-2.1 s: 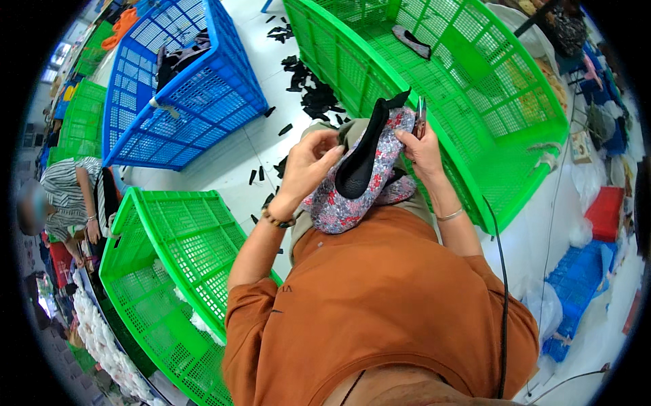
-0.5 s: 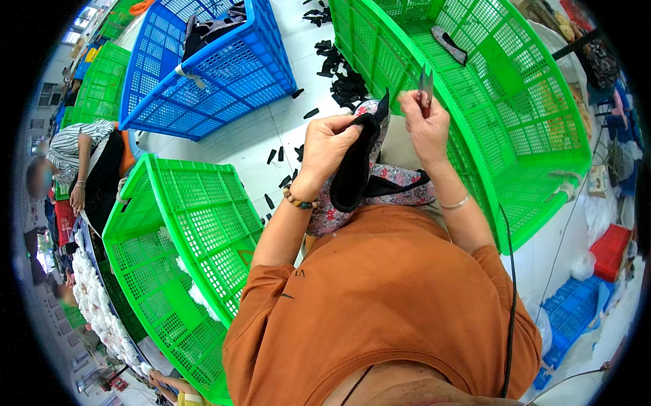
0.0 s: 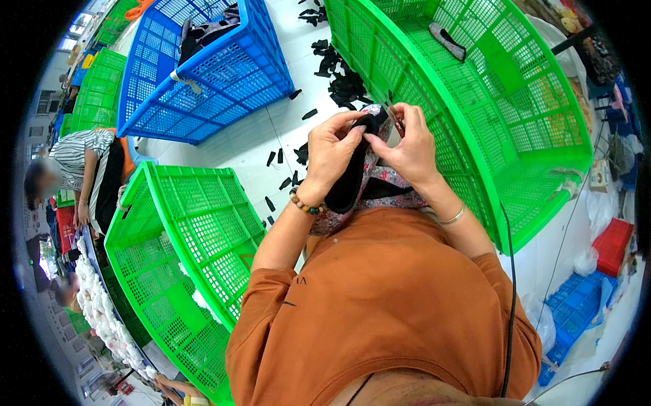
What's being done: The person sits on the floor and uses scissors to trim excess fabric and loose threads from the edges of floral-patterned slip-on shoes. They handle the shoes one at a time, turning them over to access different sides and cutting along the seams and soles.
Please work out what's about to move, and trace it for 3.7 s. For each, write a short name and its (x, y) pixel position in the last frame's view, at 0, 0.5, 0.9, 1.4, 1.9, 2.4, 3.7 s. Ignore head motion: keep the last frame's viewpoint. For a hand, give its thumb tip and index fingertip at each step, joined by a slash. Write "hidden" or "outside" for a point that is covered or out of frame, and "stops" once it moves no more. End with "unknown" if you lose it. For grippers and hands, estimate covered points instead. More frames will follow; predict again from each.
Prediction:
floral slip-on shoe with black sole: (349, 175) (330, 205) (331, 208) (333, 206) (333, 208) (326, 197) (339, 166)
small metal scissors: (395, 119) (377, 127) (376, 141) (375, 150) (377, 147) (386, 153) (355, 123)
left hand: (361, 129)/(363, 118) (346, 148)/(355, 143) (350, 149)/(355, 145) (350, 148)/(353, 145) (351, 148)/(354, 146) (336, 141)/(340, 134) (326, 130)/(339, 130)
right hand: (374, 134)/(393, 114) (369, 150)/(370, 148) (370, 160)/(380, 154) (377, 162)/(395, 158) (377, 155)/(395, 157) (388, 162)/(392, 163) (347, 141)/(355, 141)

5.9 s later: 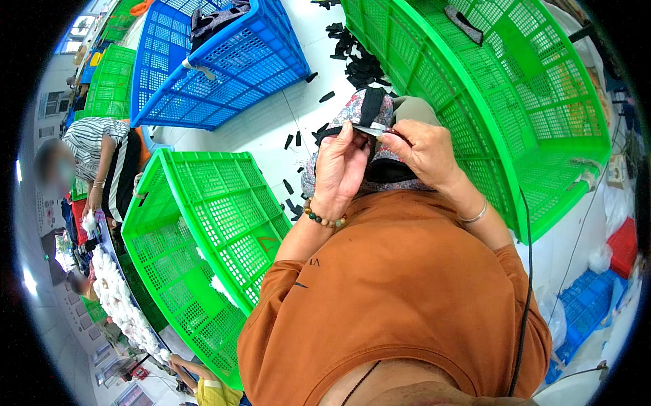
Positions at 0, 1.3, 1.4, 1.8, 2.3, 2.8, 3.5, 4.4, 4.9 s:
floral slip-on shoe with black sole: (356, 122) (357, 123) (347, 131) (334, 133) (331, 134) (352, 131) (345, 127) (320, 138) (328, 140)
small metal scissors: (378, 131) (383, 139) (400, 105) (401, 93) (420, 94) (408, 120) (423, 107) (401, 113) (375, 112)
left hand: (344, 124)/(357, 120) (347, 129)/(356, 126) (349, 135)/(357, 128) (360, 159)/(354, 129) (352, 162)/(347, 134) (380, 189)/(379, 139) (353, 149)/(341, 120) (289, 146)/(321, 123) (300, 151)/(338, 127)
right hand: (381, 139)/(392, 137) (391, 140)/(406, 138) (402, 116)/(420, 124) (386, 111)/(396, 95) (410, 99)/(409, 104) (400, 154)/(386, 112) (404, 119)/(405, 109) (411, 120)/(409, 120) (376, 127)/(380, 116)

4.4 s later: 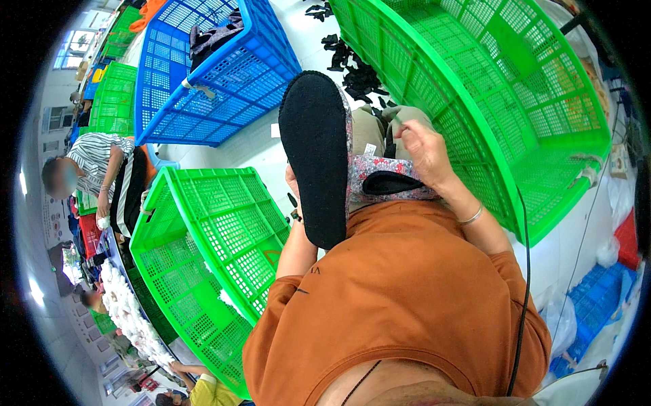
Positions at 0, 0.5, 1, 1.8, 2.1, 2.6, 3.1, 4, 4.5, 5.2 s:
floral slip-on shoe with black sole: (316, 154) (324, 156) (320, 158) (339, 159) (339, 166) (344, 168) (350, 169) stops
small metal scissors: (392, 126) (366, 128) (383, 134) (376, 119) (414, 86) (386, 134) (392, 106) (392, 121) (385, 123) (397, 111)
left hand: (287, 164)/(317, 139) (296, 168)/(333, 142) (298, 170)/(340, 146) (327, 169)/(351, 154) (312, 173)/(344, 153) (320, 171)/(351, 147) (321, 173)/(359, 150) stops
right hand: (401, 132)/(401, 132) (366, 142)/(371, 131) (374, 148)/(382, 142) (367, 131)/(375, 135) (394, 98)/(391, 102) (385, 142)/(399, 136) (395, 119)/(407, 120) (394, 132)/(408, 134) (388, 134)/(404, 132) (402, 110)/(414, 117)

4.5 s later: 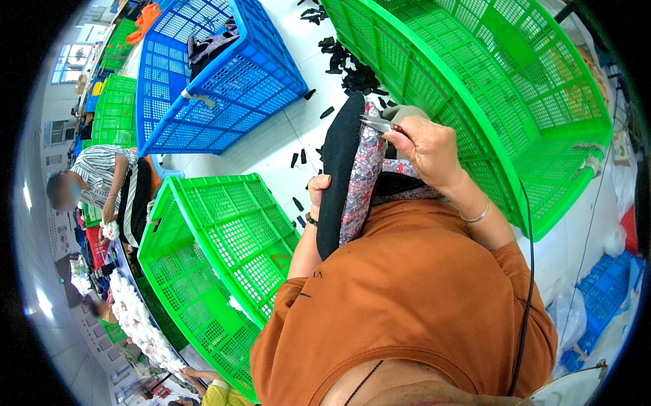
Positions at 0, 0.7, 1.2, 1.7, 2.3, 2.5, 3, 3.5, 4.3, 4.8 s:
floral slip-on shoe with black sole: (350, 171) (350, 171) (332, 161) (344, 169) (346, 169) (349, 168) (348, 167) (350, 167) (338, 144) (320, 153)
small metal scissors: (381, 125) (395, 112) (387, 123) (385, 124) (386, 121) (381, 123) (389, 125) (396, 111) (371, 135) (380, 129)
left hand: (324, 179)/(359, 152) (324, 176)/(357, 152) (308, 149)/(340, 131) (319, 179)/(353, 145) (321, 178)/(354, 151) (324, 181)/(356, 150) (324, 181)/(355, 145) (326, 181)/(356, 147) (312, 124)/(325, 118) (299, 144)/(315, 131)
right hand: (385, 136)/(402, 132) (399, 110)/(411, 116) (391, 134)/(399, 139) (386, 137)/(399, 136) (387, 133)/(403, 135) (383, 136)/(398, 135) (387, 140)/(403, 135) (399, 113)/(406, 123) (367, 157)/(383, 159) (373, 143)/(375, 150)

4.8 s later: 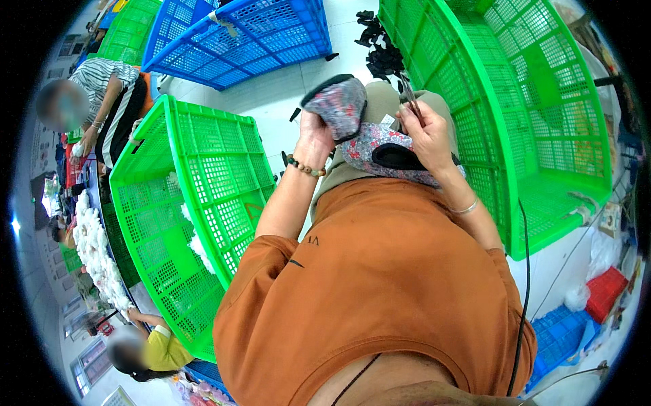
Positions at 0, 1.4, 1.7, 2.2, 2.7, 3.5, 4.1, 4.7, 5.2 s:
floral slip-on shoe with black sole: (337, 106) (379, 133) (377, 130) (380, 129) (379, 131) (378, 132) (380, 131) (362, 133) hidden
small metal scissors: (411, 99) (403, 91) (415, 106) (401, 133) (406, 120) (400, 129) (408, 121) (430, 124) (446, 130)
left hand: (319, 91)/(339, 83) (379, 111)/(377, 118) (367, 108)/(371, 110) (365, 108)/(364, 117) (367, 111)/(366, 119) (364, 111)/(362, 118) (367, 115)/(368, 119) (360, 93)/(353, 102) (325, 57)/(328, 49)
right hand: (401, 110)/(399, 118) (394, 95)/(401, 109) (410, 119)/(423, 124) (399, 142)/(419, 142) (404, 133)/(422, 137) (397, 138)/(412, 141) (406, 132)/(423, 139) (428, 128)/(433, 135) (443, 130)/(444, 135)

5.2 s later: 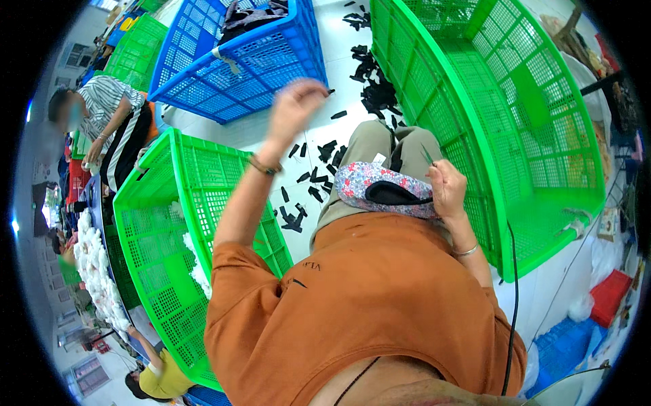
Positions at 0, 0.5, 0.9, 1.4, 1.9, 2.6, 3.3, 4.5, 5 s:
floral slip-on shoe with black sole: (387, 191) (404, 191) (410, 193) (394, 169) (368, 171) (399, 171) (418, 202) (407, 198) (394, 192)
small metal scissors: (433, 165) (432, 160) (430, 156) (429, 152) (418, 154) (423, 185) (445, 179) (426, 199) (418, 196)
left hand: (321, 101)/(324, 94) (385, 214)/(394, 198) (426, 214)/(428, 208) (385, 179)/(394, 170) (370, 158)/(363, 171) (386, 209)/(398, 194) (406, 205)/(410, 199) (411, 176)/(410, 180) (387, 218)/(393, 210)
right hand: (431, 166)/(433, 171) (448, 161)/(450, 169) (466, 163)/(462, 178) (412, 159)/(421, 172) (400, 164)/(412, 172) (404, 204)/(408, 206) (435, 189)/(429, 195) (425, 209)/(446, 206) (419, 208)/(441, 202)

